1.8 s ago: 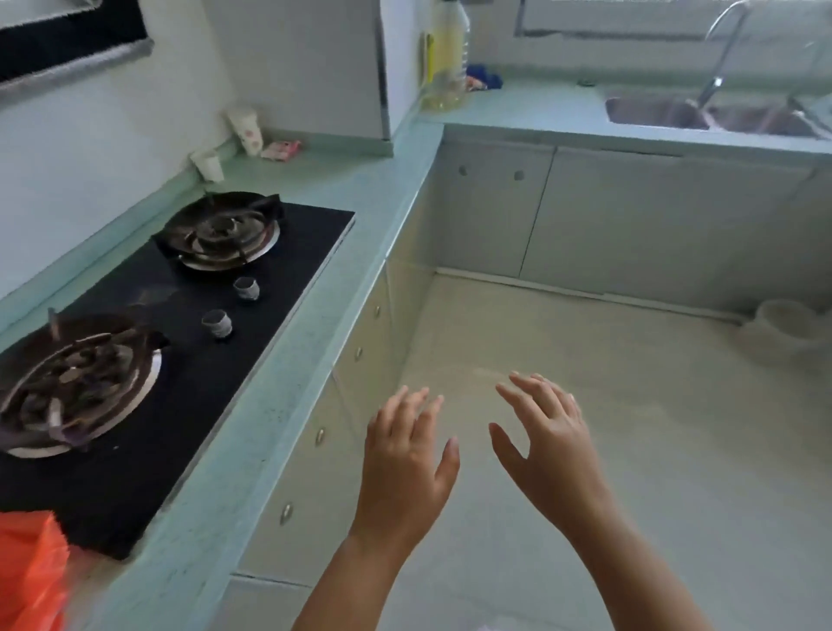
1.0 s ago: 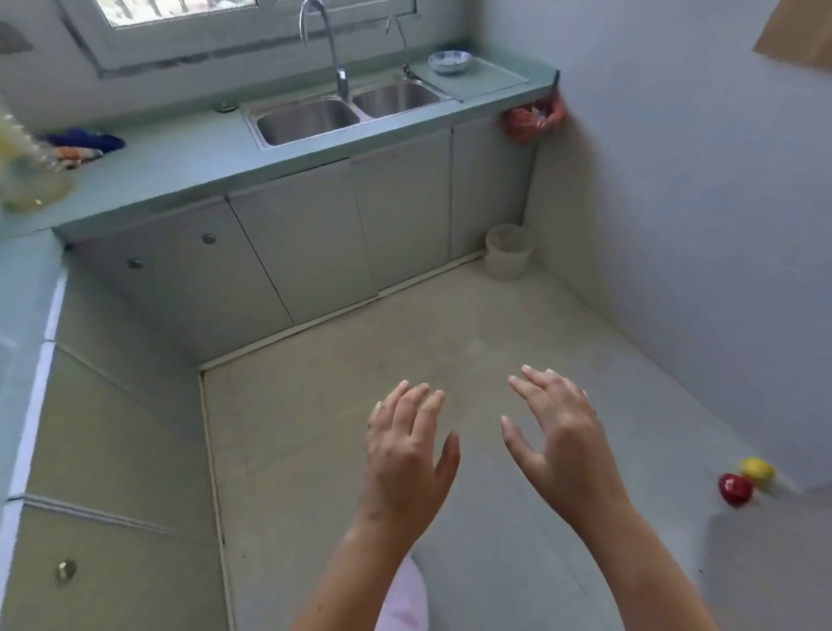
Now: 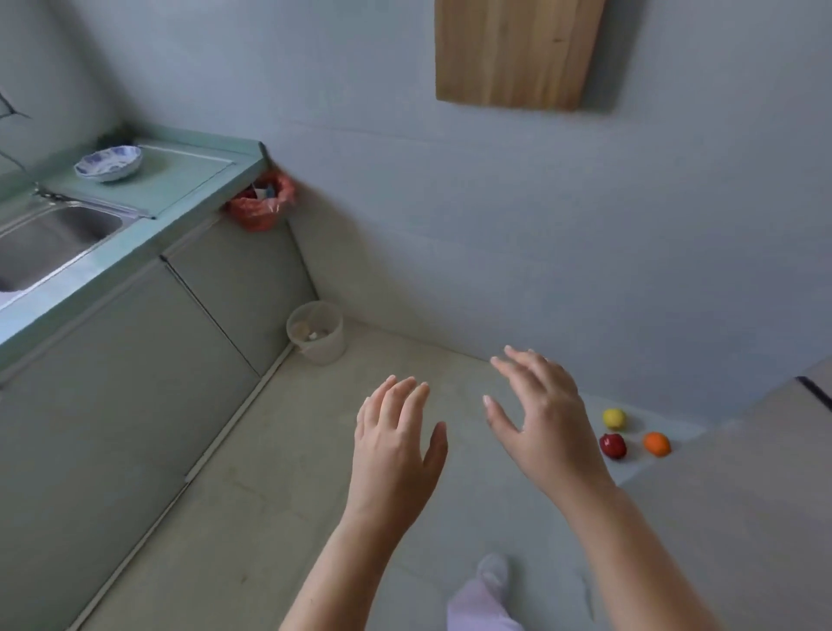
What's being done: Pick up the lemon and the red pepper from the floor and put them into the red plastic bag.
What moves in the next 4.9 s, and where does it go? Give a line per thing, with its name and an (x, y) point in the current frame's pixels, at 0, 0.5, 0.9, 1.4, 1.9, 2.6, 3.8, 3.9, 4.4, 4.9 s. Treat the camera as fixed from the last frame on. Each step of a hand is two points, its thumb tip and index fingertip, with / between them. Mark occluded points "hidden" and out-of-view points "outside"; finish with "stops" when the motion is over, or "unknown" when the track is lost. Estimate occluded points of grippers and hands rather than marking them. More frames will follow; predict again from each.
yellow lemon: (614, 419) (614, 419) (614, 419) (614, 419) (614, 419) (614, 419) (613, 425) (613, 425) (606, 408) (606, 401)
red bell pepper: (612, 446) (612, 446) (612, 446) (612, 446) (612, 446) (612, 446) (611, 445) (610, 444) (606, 435) (599, 435)
left hand: (438, 421)/(422, 387) (603, 274)/(591, 254) (658, 242)/(656, 228) (683, 232)/(687, 228) (701, 283)/(702, 280) (653, 389)/(657, 386) (616, 431)/(630, 420) (615, 430)/(629, 420) (609, 414)/(619, 403) (609, 406)/(619, 394)
right hand: (490, 390)/(496, 361) (678, 272)/(684, 263) (726, 250)/(738, 252) (728, 256)/(743, 266) (743, 299)/(751, 306) (660, 402)/(669, 409) (604, 437)/(625, 437) (604, 436)/(624, 437) (607, 432)/(625, 436) (600, 423)/(612, 427)

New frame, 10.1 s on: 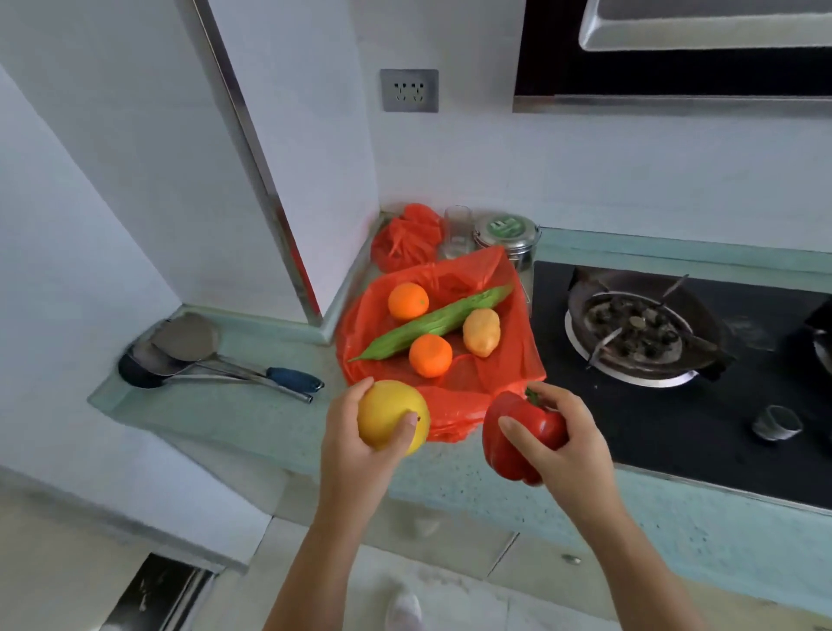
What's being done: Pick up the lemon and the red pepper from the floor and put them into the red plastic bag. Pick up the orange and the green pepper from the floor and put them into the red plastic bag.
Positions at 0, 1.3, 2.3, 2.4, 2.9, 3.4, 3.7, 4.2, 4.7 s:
yellow lemon: (393, 416) (419, 356) (418, 362) (418, 362) (418, 362) (418, 362) (418, 362) hidden hidden
red bell pepper: (524, 436) (480, 367) (475, 366) (475, 366) (475, 366) (475, 366) hidden hidden hidden
left hand: (417, 416)/(378, 373) (435, 349)/(419, 330) (409, 349)/(391, 323) (408, 355)/(387, 329) (392, 498)/(352, 466) outside unknown
right hand: (503, 422)/(526, 389) (452, 352)/(479, 335) (444, 343)/(452, 319) (443, 348)/(450, 323) (435, 444)/(416, 409) outside outside unknown

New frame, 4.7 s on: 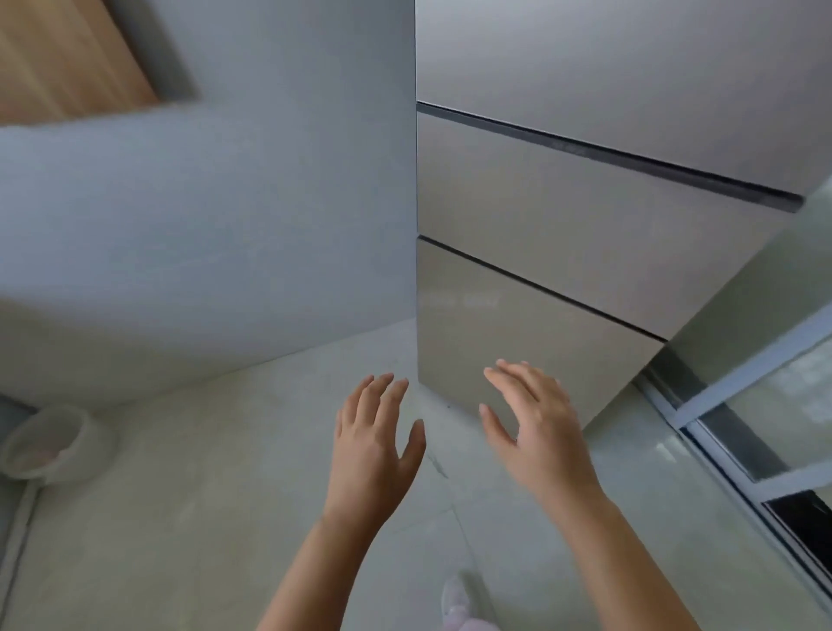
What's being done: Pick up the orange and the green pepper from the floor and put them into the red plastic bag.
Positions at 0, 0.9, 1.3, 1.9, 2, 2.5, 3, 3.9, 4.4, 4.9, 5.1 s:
left hand: (416, 418)/(402, 382) (267, 252)/(257, 237) (264, 212)/(260, 201) (333, 185)/(333, 176) (346, 190)/(347, 180) (398, 241)/(401, 231) (416, 293)/(420, 285) (425, 329)/(431, 321) (423, 338)/(437, 327) stops
right hand: (487, 401)/(489, 375) (308, 229)/(315, 223) (297, 198)/(307, 197) (360, 197)/(366, 181) (367, 201)/(375, 187) (412, 249)/(420, 241) (431, 292)/(440, 287) (448, 307)/(459, 302) stops

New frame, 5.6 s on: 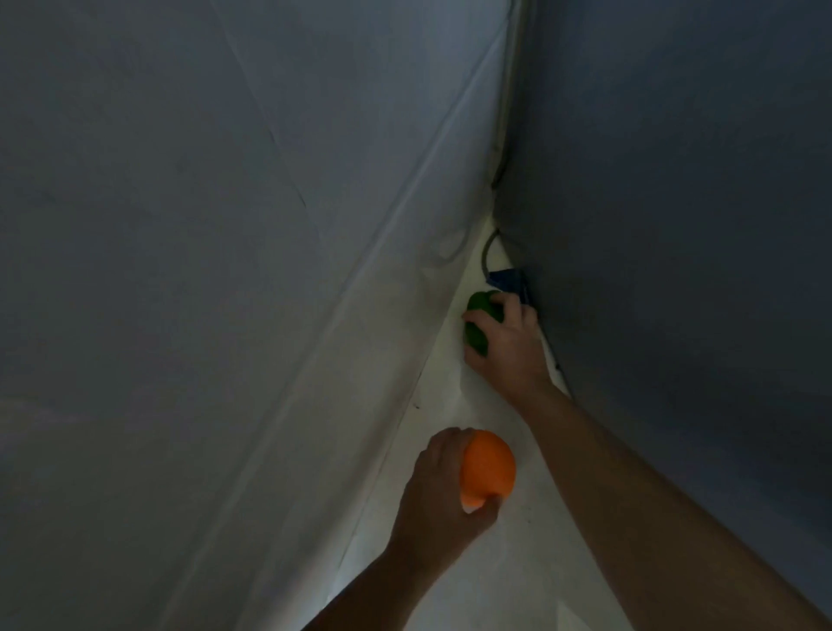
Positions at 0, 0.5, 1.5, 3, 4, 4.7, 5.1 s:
orange: (484, 468) (465, 474) hidden hidden hidden hidden hidden
green bell pepper: (487, 323) (534, 396) hidden hidden hidden hidden hidden
left hand: (509, 500)/(475, 426) (502, 500)/(447, 431) unknown
right hand: (470, 348)/(466, 318) (490, 424)/(494, 372) unknown

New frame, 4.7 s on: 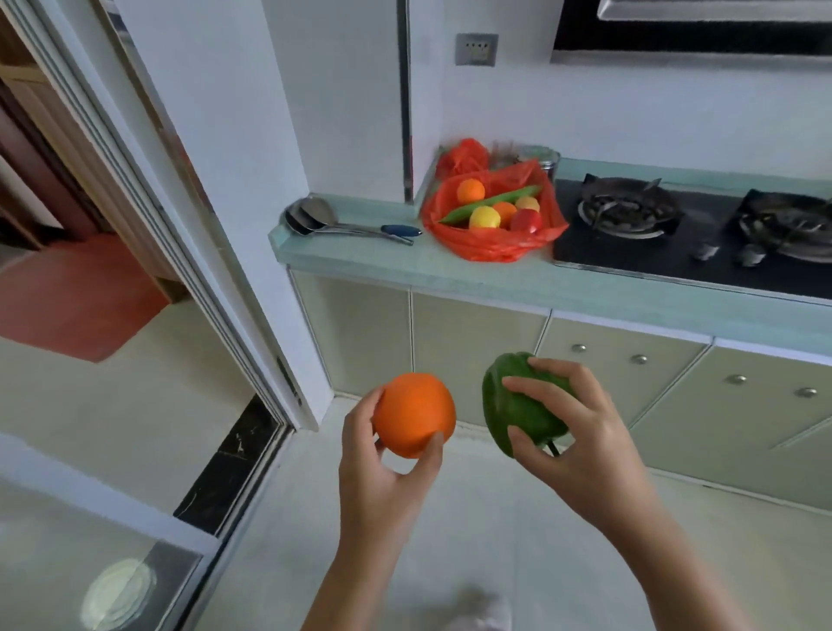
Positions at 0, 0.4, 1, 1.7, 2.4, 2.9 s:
orange: (413, 415) (519, 249) (509, 198) (454, 182) stops
green bell pepper: (526, 403) (580, 254) (597, 226) (512, 173) (501, 167) (500, 168)
left hand: (449, 436)/(394, 386) (538, 268)/(508, 229) (521, 204)/(500, 188) (462, 185)/(448, 170) (461, 197)/(454, 180) (467, 184)/(463, 172)
right hand: (513, 428)/(504, 378) (566, 270)/(567, 238) (586, 235)/(589, 217) (503, 182)/(506, 165) (494, 171)/(500, 158) (489, 173)/(499, 160)

